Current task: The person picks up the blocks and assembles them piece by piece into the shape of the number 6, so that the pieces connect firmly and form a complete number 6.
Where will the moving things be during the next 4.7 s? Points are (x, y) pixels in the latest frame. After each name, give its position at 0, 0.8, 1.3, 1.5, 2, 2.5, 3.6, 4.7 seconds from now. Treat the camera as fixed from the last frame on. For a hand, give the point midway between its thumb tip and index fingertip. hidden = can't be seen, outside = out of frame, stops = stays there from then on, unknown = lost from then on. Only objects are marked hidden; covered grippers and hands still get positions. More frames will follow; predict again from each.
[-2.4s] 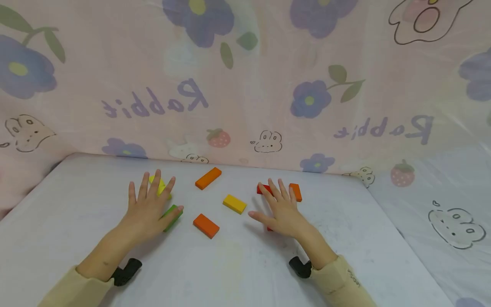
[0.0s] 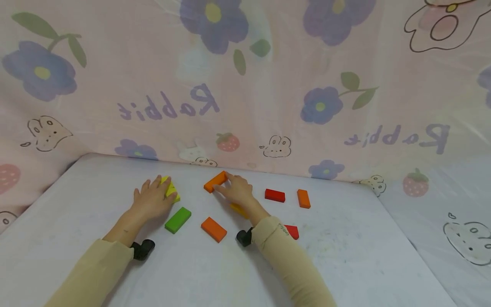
lemon-yellow block: (170, 189) (171, 189) (180, 191) (186, 194) (194, 198) (203, 203) (208, 205) (207, 205)
left hand: (173, 187) (173, 190) (183, 194) (189, 196) unknown
right hand: (221, 180) (219, 181) (220, 181) (220, 182) (220, 182) (220, 182) (219, 183) (234, 198)

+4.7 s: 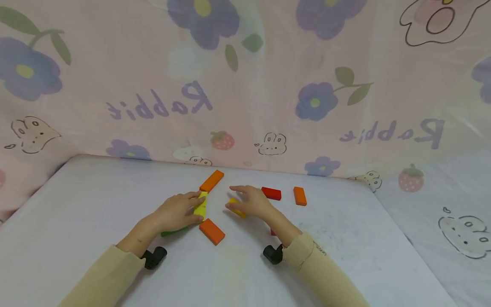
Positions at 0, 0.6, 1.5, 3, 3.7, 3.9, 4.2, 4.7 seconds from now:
golden-yellow block: (237, 207) (238, 207) (232, 212) (220, 216) stops
right hand: (229, 197) (241, 209) (236, 214) (223, 218) (223, 216) (227, 217) (227, 221) (220, 234)

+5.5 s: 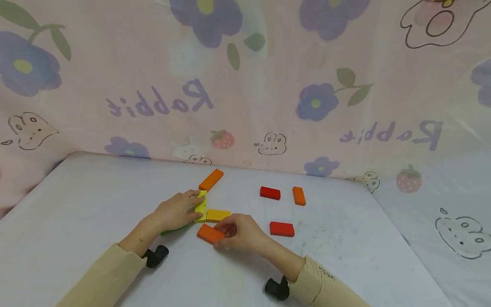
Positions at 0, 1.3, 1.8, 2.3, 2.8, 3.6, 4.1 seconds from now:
orange block: (211, 235) (245, 230) (246, 222) stops
right hand: (217, 240) (252, 234) (252, 227) (249, 226) (248, 226) (265, 223) (275, 225)

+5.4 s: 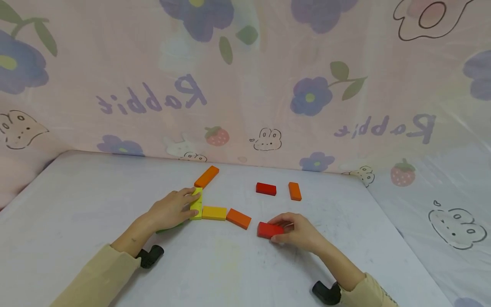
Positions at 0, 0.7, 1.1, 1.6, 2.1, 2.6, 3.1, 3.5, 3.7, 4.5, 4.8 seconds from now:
red block: (270, 231) (259, 239) (256, 240) (254, 243) (251, 246) (249, 246) (246, 243) stops
right hand: (273, 233) (261, 242) (259, 243) (255, 246) (253, 242) (252, 245) (252, 240) (251, 237) (251, 236) (252, 233) (257, 224)

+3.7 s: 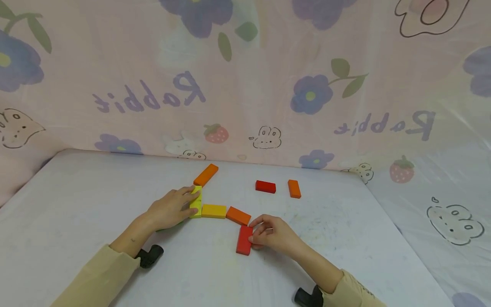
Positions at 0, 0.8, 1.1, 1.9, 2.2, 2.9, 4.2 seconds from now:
red block: (265, 187) (265, 187) (265, 187) (265, 187) (265, 186) (266, 187) (264, 204)
right hand: (251, 234) (252, 232) (257, 223) (266, 194) (269, 189) (271, 188) (270, 208)

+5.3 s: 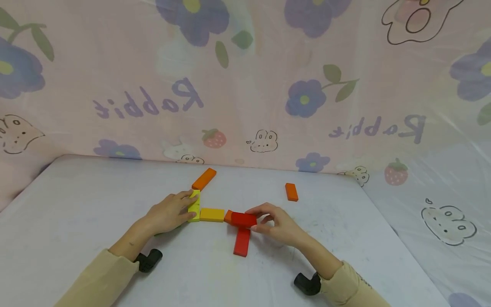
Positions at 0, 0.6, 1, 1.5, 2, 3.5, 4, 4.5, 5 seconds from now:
red block: (243, 220) (236, 228) (232, 234) (226, 242) (221, 249) (223, 264) stops
right hand: (251, 222) (243, 230) (237, 235) (233, 241) (228, 249) (230, 259) stops

